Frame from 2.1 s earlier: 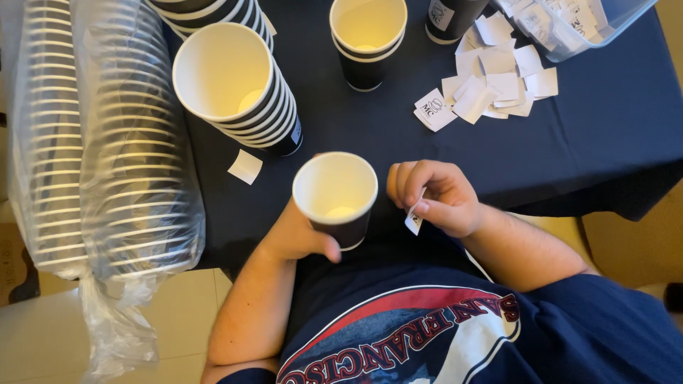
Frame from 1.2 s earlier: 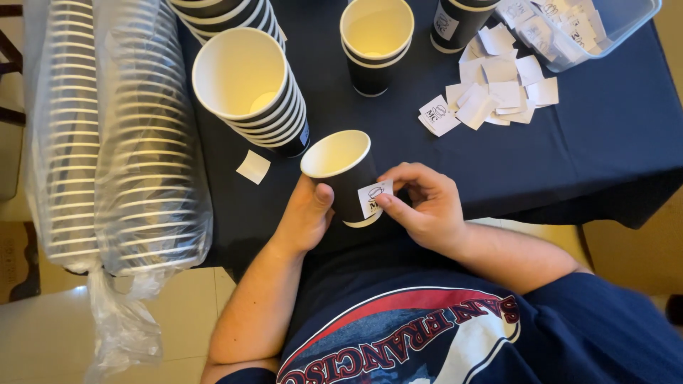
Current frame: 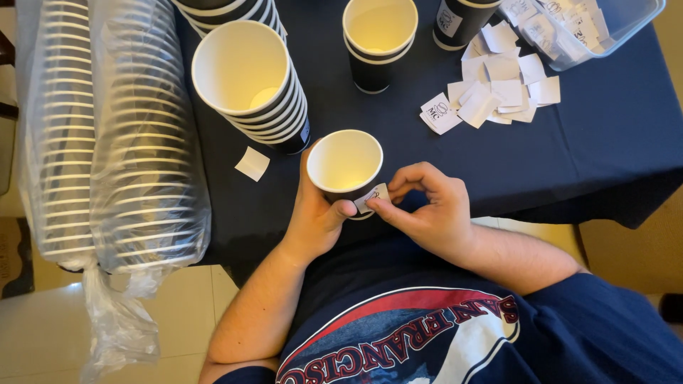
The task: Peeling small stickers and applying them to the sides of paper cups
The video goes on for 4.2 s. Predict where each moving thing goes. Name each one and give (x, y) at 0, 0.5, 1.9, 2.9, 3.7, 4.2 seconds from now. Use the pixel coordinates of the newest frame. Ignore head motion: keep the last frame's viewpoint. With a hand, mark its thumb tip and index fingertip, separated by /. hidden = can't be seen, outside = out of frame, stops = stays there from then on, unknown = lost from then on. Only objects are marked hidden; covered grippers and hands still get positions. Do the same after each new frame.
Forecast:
black paper cup with white interior: (348, 173) (346, 178) outside (215, 57) (220, 61) (220, 61)
white square logo sticker: (371, 199) (372, 209) (246, 27) hidden hidden hidden
left hand: (351, 214)/(330, 141) (345, 224)/(332, 144) (231, 63)/outside (274, 76)/(153, 25) (423, 171)/(420, 143) (402, 104)/(350, 39)
right hand: (372, 199)/(394, 187) (346, 233)/(388, 185) (383, 180)/(395, 162) (375, 185)/(380, 176) (400, 58)/(421, 0) (372, 70)/outside

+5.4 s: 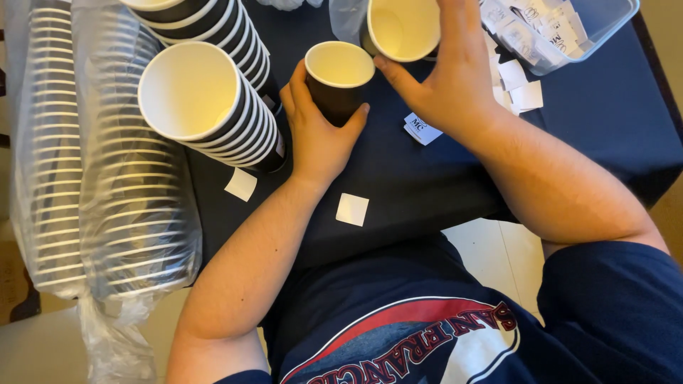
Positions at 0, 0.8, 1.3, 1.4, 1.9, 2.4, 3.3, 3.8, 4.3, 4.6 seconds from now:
black paper cup with white interior: (402, 30) (395, 60) stops
black paper cup with white interior: (338, 81) (328, 69) stops
white square logo sticker: (419, 125) (419, 125) (424, 127) (425, 127) (385, 111) (375, 121) stops
left hand: (365, 110)/(306, 61) (368, 101)/(308, 56) (393, 133)/(397, 131) (389, 128)/(392, 125) (380, 115)/(376, 111) (365, 112)/(365, 106) (365, 109)/(362, 104) (367, 105)/(365, 101) (367, 107)/(369, 107) (363, 113)/(367, 110)
right hand: (381, 53)/outside (428, 83)/(450, 92) (424, 120)/(434, 116) (420, 124)/(439, 121) (386, 118)/(379, 108) (372, 114)/(368, 113) (375, 113)/(371, 100) (373, 109)/(367, 106) stops

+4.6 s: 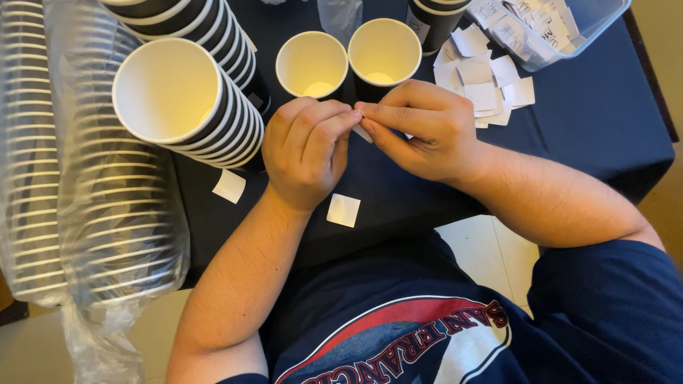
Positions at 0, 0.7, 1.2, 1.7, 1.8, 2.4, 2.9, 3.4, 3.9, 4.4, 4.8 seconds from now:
left hand: (352, 114)/(356, 111) (359, 112)/(354, 107) (358, 113)/(352, 110) (357, 113)/(350, 112) (358, 111)/(351, 111) (347, 115)/(354, 115) (349, 118)/(353, 114) (350, 121)/(352, 113) (348, 120)/(352, 116) (356, 120)/(362, 118) (357, 123)/(361, 127)
right hand: (363, 115)/(357, 109) (363, 115)/(355, 109) (362, 119)/(356, 111) (362, 120)/(355, 113) (361, 120)/(357, 112) (361, 123)/(359, 112) (362, 125)/(360, 114) (362, 123)/(359, 114) (362, 126)/(360, 114) (371, 117)/(372, 108) (367, 118)/(369, 102)

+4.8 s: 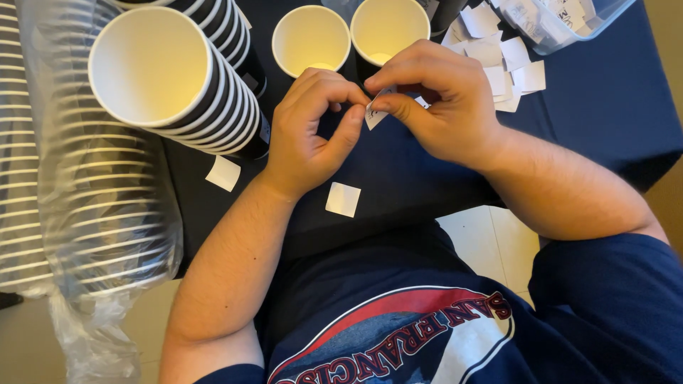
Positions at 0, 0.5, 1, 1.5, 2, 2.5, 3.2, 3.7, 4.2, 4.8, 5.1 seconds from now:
white square logo sticker: (377, 111) (385, 112) (386, 112) (386, 114) (383, 120) (384, 122) (368, 119) (366, 96) stops
left hand: (360, 105)/(364, 109) (366, 111)/(365, 116) (368, 112)/(367, 119) (366, 115)/(368, 120) (364, 120)/(365, 125) (366, 125)/(364, 130) (357, 112)/(357, 118) (356, 108)/(357, 110) (353, 111)/(360, 107) (359, 113)/(359, 115) (359, 114)/(356, 116)
right hand: (371, 100)/(373, 83) (375, 116)/(385, 69) (379, 115)/(388, 71) (378, 116)/(387, 73) (376, 122)/(383, 79) (375, 121)/(383, 81) (366, 118)/(374, 99) (364, 126)/(364, 96) (364, 124)/(367, 95) (362, 125)/(365, 103) (362, 125)/(362, 104)

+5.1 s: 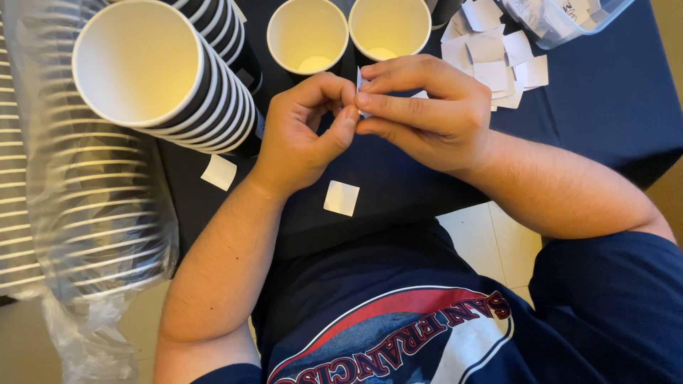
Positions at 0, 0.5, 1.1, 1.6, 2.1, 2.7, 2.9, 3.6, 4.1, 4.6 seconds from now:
left hand: (358, 111)/(356, 113) (358, 110)/(362, 107) (359, 107)/(363, 107) (360, 101)/(360, 107) (365, 102)/(362, 108) (363, 100)/(363, 106) (363, 99)/(363, 105) (368, 101)/(366, 107) (367, 99)/(363, 107) (362, 95)/(361, 101)
right hand: (362, 123)/(362, 101) (363, 120)/(366, 94) (366, 118)/(367, 94) (368, 106)/(368, 96) (381, 89)/(369, 86) (377, 88)/(373, 83) (375, 92)/(371, 82) (375, 90)/(369, 86) (375, 90)/(369, 85) (375, 87)/(368, 78)

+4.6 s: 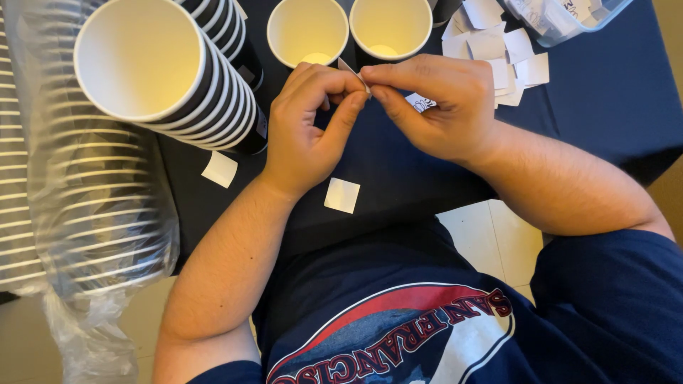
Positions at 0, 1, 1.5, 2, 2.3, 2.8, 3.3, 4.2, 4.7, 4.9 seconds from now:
left hand: (362, 92)/(361, 98) (361, 97)/(361, 102) (357, 95)/(357, 103) (363, 98)/(362, 105) (367, 100)/(366, 108) (372, 109)/(372, 107) (369, 105)/(367, 106) (369, 103)/(367, 104) (371, 103)/(369, 107) (368, 101)/(365, 104)
right hand: (375, 84)/(368, 74) (373, 87)/(367, 80) (367, 100)/(367, 95) (367, 99)/(367, 93) (368, 101)/(372, 98) (374, 99)/(379, 98) (373, 95)/(375, 93) (372, 93)/(372, 92) (379, 91)/(373, 93) (374, 88)/(368, 85)

